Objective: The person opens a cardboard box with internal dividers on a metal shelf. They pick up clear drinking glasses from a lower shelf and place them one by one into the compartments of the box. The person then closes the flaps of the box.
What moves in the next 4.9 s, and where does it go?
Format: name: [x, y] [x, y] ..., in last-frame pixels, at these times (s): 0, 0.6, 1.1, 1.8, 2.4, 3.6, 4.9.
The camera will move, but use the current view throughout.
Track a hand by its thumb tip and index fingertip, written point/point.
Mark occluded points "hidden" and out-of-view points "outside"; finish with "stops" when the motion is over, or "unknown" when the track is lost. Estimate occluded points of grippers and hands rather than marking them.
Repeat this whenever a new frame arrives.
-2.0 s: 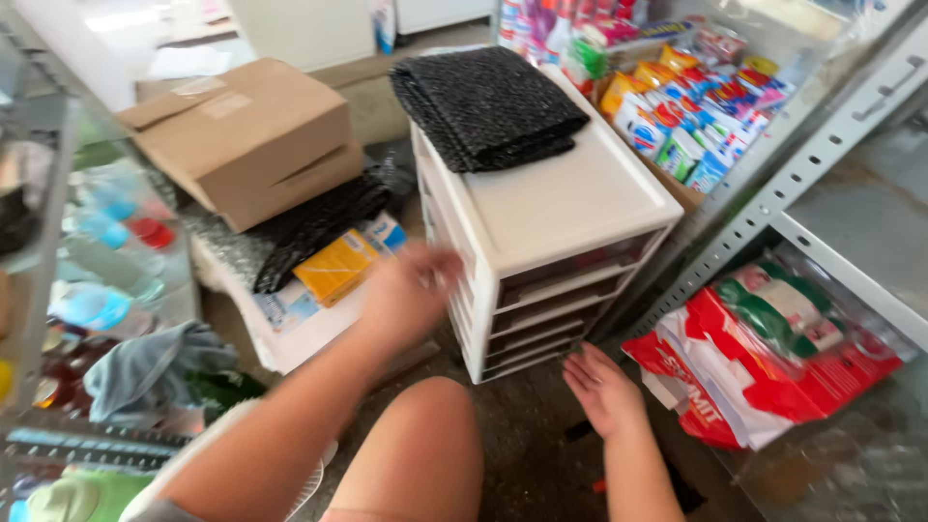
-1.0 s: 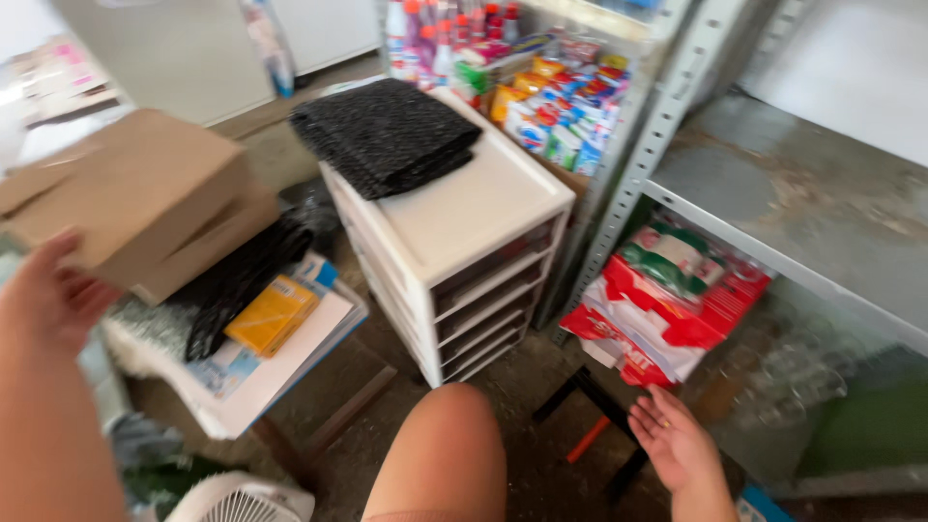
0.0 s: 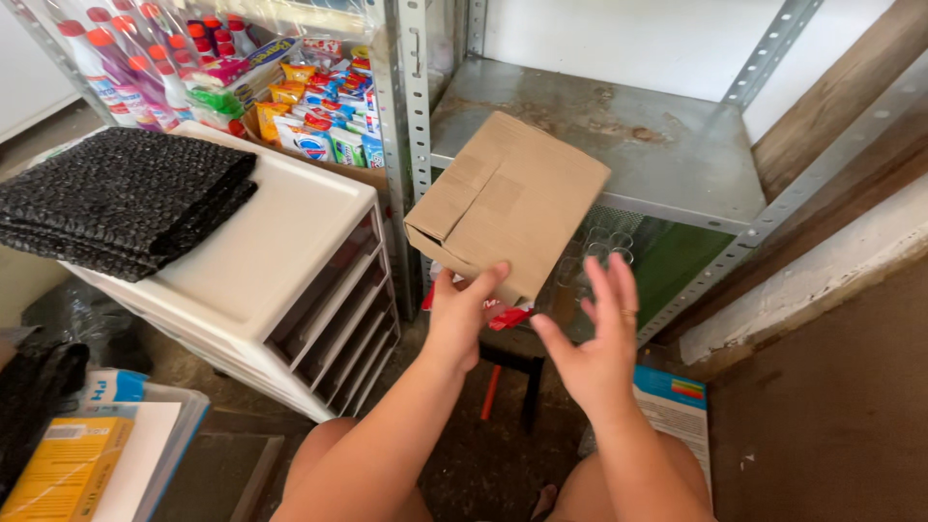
cardboard box with dividers: [508, 203] [583, 119] [593, 124] [597, 123] [602, 121] [591, 125] [592, 141]
left hand: [511, 267]/[470, 265] [609, 139]/[584, 170] [566, 145]/[571, 124] [571, 150]/[572, 128] [546, 165]/[568, 159] [448, 136]/[447, 155] [462, 149]/[446, 171]
right hand: [536, 329]/[594, 269] [626, 151]/[634, 119] [643, 161]/[632, 146] [679, 143]/[678, 139] [675, 202]/[650, 138] [619, 203]/[640, 136] [623, 204]/[669, 141]

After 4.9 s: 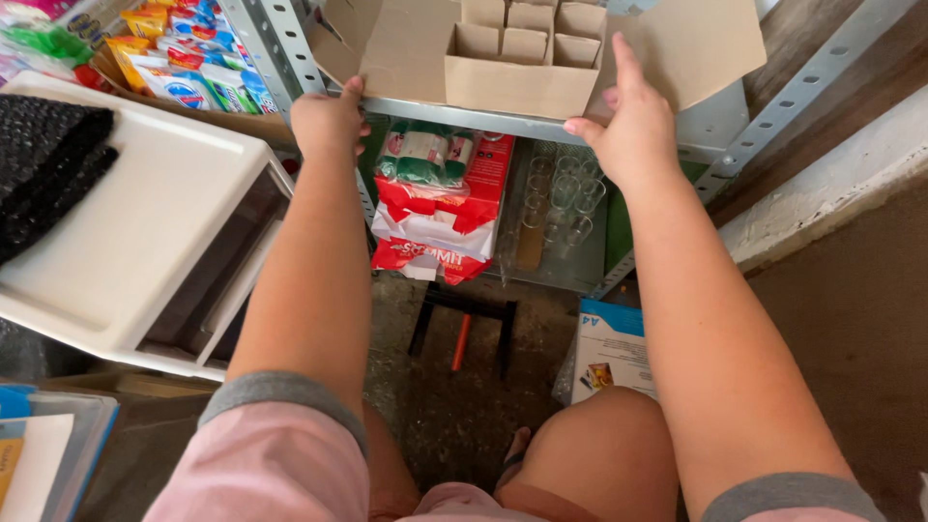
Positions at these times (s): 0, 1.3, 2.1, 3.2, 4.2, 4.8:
cardboard box with dividers: [525, 51] [534, 31] [530, 32] [533, 35] [540, 56] [540, 56]
left hand: [363, 76]/[351, 107] [381, 91]/[370, 125] [378, 86]/[371, 125] [365, 120]/[390, 147] [266, 304]/[276, 303] [280, 306]/[292, 309]
right hand: [571, 133]/[626, 42] [545, 123]/[599, 105] [543, 125]/[595, 120] [548, 130]/[612, 68] [305, 283]/[309, 271] [260, 298]/[271, 292]

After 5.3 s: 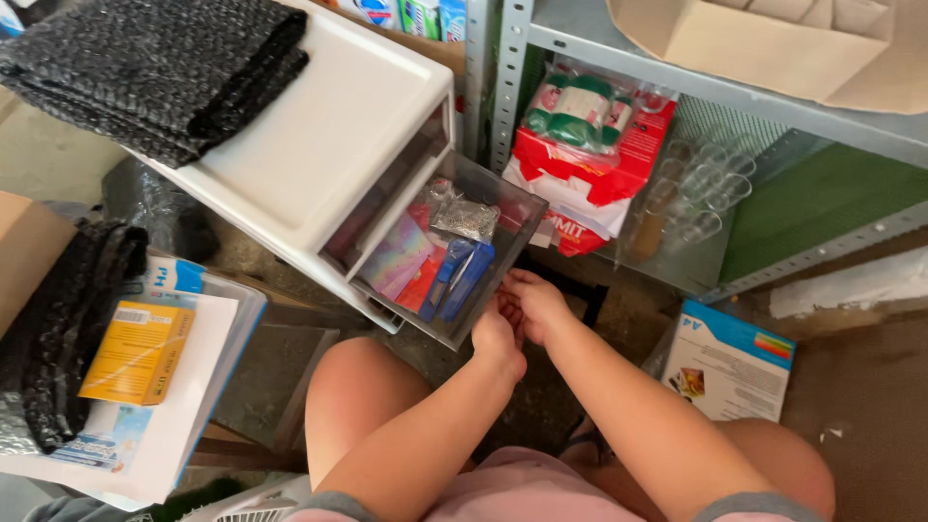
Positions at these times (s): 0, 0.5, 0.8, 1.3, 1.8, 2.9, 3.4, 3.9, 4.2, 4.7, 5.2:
green yarn skein in plastic wrap: [581, 109] [581, 109] [581, 109] [585, 109] [580, 111] [440, 282] [456, 310] stops
green yarn skein in plastic wrap: [616, 119] [616, 119] [616, 119] [616, 119] [616, 119] [616, 119] [616, 119] [616, 119] [616, 119] [605, 115] [594, 124]
left hand: [494, 290]/[509, 298] [534, 288]/[548, 296] [588, 272]/[585, 277] [592, 112]/[553, 103] [581, 128]/[559, 130] [471, 328]/[464, 324] [468, 316]/[447, 284] [453, 302]/[448, 291] [489, 230]/[466, 225] [612, 142]/[614, 117] [616, 146]/[617, 115]
right hand: [496, 271]/[499, 264] [534, 258]/[538, 252] [572, 238]/[577, 232] [599, 90]/[614, 86] [595, 96]/[605, 99] [448, 267]/[438, 259] [454, 296]/[442, 286] [451, 296]/[444, 281] [488, 236]/[478, 218] [644, 127]/[645, 121] [610, 127]/[618, 124]

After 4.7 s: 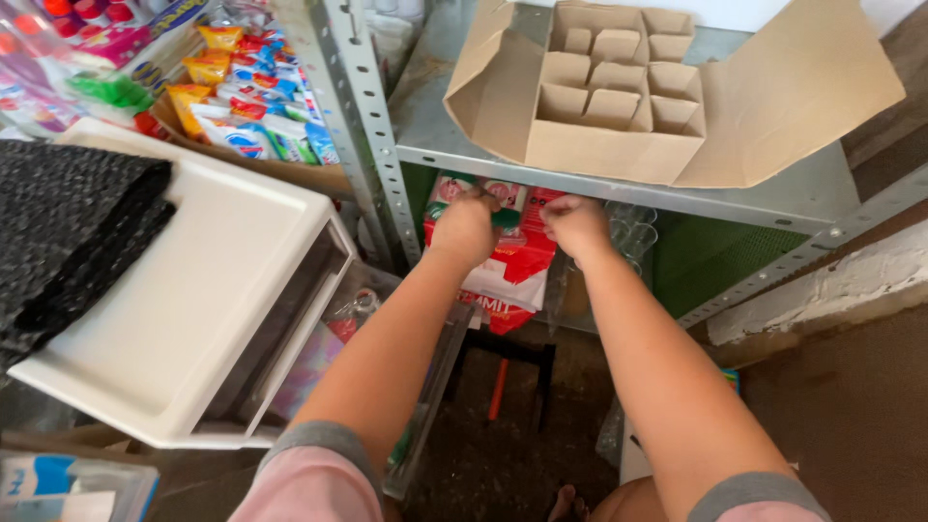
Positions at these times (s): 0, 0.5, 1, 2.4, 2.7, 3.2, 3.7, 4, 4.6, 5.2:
green yarn skein in plastic wrap: [503, 203] [498, 208] [498, 207] [392, 368] [393, 369] [392, 369] [397, 367] [375, 366] stops
green yarn skein in plastic wrap: [448, 196] [448, 196] [448, 196] [448, 196] [448, 196] [448, 196] [448, 196] [448, 196] [463, 199] [461, 225]
left hand: [510, 236]/[507, 212] [519, 232]/[515, 201] [525, 238]/[517, 205] [372, 392]/[348, 387] [385, 400]/[359, 386] [373, 393]/[363, 387] [384, 387]/[353, 376] [459, 271]/[442, 254] [457, 210]/[439, 184] [471, 256]/[455, 216]
right hand: [538, 213]/[539, 207] [511, 212]/[519, 207] [515, 212]/[518, 200] [406, 363]/[387, 354] [409, 390]/[405, 364] [401, 386]/[394, 371] [399, 381]/[404, 370] [460, 249]/[466, 232] [463, 212]/[467, 201] [468, 235]/[483, 213]

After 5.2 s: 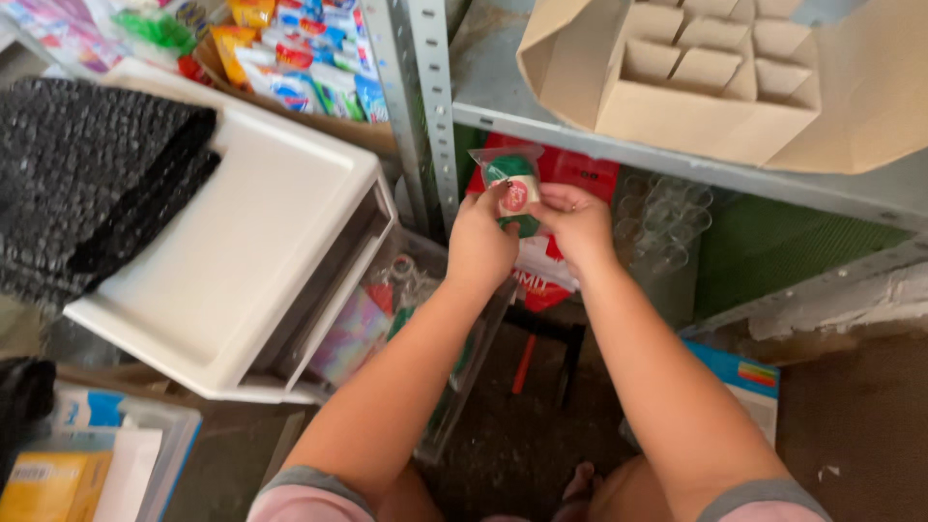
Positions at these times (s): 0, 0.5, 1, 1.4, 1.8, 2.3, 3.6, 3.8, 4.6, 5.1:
translucent plastic drawer: [392, 326] [392, 326] [392, 326] [392, 326] [392, 326] [410, 341] [349, 308] [351, 300] [338, 320] [356, 302]
green yarn skein in plastic wrap: [513, 193] [451, 299] [452, 304] [442, 309] [439, 308] [456, 309] hidden hidden hidden hidden
left hand: [524, 227]/[510, 182] [477, 345]/[446, 298] [473, 362]/[460, 308] [451, 362]/[450, 319] [467, 376]/[447, 310] [499, 396]/[496, 350] [359, 336]/[355, 315] [369, 334]/[366, 318] [374, 311]/[367, 295] [391, 291]/[373, 284]
right hand: [522, 204]/[538, 181] [465, 291]/[447, 271] [459, 322]/[448, 315] [442, 321]/[422, 287] [448, 328]/[422, 290] [494, 361]/[496, 343] [349, 326]/[353, 286] [354, 324]/[355, 303] [532, 308]/[526, 295] [598, 247]/[594, 238]

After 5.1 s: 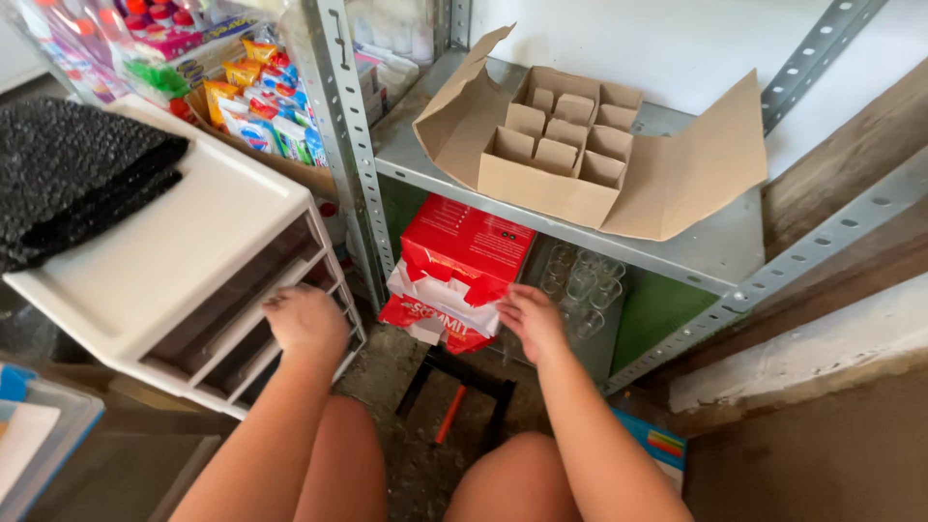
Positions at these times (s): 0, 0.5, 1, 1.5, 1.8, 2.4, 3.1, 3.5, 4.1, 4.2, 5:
clear drinking glass: hidden hidden hidden hidden hidden [474, 239] [474, 238] [466, 270] [537, 61] [535, 91] [525, 126]
clear drinking glass: hidden hidden hidden hidden hidden [503, 250] [503, 247] [508, 286] [609, 63] [615, 55] [588, 81]
left hand: [320, 312]/[306, 305] [490, 239]/[474, 238] [475, 161]/[484, 154] [514, 205]/[504, 196] [503, 235]/[491, 229] [491, 257]/[478, 227] [492, 260]/[474, 227] [482, 298]/[462, 254] [556, 108]/[521, 45] [555, 124]/[528, 66] [535, 160]/[525, 85]
right hand: [509, 295]/[509, 287] [526, 247]/[534, 242] [559, 175]/[548, 165] [570, 193]/[567, 179] [498, 242]/[513, 247] [476, 266]/[505, 242] [473, 260]/[502, 242] [474, 299]/[517, 272] [563, 103]/[628, 28] [580, 80]/[635, 21] [563, 101]/[607, 57]

